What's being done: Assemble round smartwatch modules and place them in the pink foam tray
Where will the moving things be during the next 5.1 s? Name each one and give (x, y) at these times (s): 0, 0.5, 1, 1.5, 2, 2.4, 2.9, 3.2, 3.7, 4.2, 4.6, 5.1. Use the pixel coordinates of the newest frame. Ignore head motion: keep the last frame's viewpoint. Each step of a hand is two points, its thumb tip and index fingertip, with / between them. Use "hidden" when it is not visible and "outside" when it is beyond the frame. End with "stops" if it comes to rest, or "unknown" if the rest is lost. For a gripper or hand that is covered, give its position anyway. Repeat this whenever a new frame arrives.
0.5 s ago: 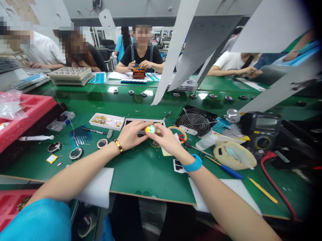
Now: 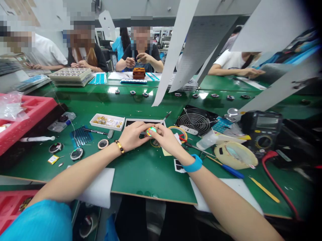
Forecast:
right hand: (148, 131)/(148, 130) (147, 132)/(149, 131) (148, 133)/(147, 127) (150, 135)/(146, 125) (153, 130)/(148, 123) (153, 129)/(147, 126) (153, 129)/(147, 125) stops

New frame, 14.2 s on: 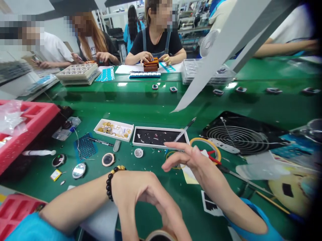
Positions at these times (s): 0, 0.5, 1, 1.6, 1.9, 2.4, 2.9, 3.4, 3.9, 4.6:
round gold-rimmed smartwatch module: hidden hidden (172, 222) (167, 154) (168, 156) (169, 159) (174, 163) (169, 156) (166, 152) (166, 153)
right hand: (191, 147)/(166, 145) (186, 149)/(161, 151) (188, 146)/(165, 146) (175, 153)/(165, 142) (167, 156)/(163, 144) (178, 153)/(165, 146) (185, 153)/(166, 147) (183, 149)/(165, 145) (178, 152)/(163, 144) (170, 157)/(162, 146)

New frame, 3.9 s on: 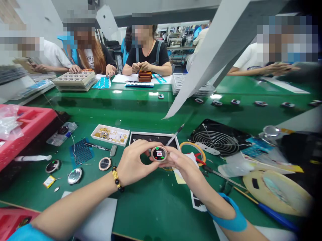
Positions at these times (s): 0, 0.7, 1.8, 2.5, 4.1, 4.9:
round gold-rimmed smartwatch module: (159, 154) (159, 155) (159, 156) (160, 156) hidden (162, 199)
right hand: (169, 153)/(157, 148) (163, 157)/(156, 149) (161, 158)/(156, 149) (161, 158)/(156, 151) (177, 144)/(158, 149) (178, 146)/(158, 151)

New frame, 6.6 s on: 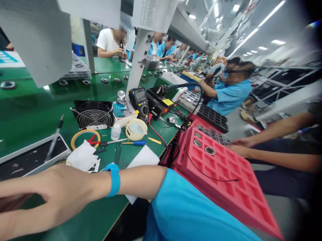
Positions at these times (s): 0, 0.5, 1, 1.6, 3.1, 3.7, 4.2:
round gold-rimmed smartwatch module: hidden hidden outside outside outside (2, 189) outside

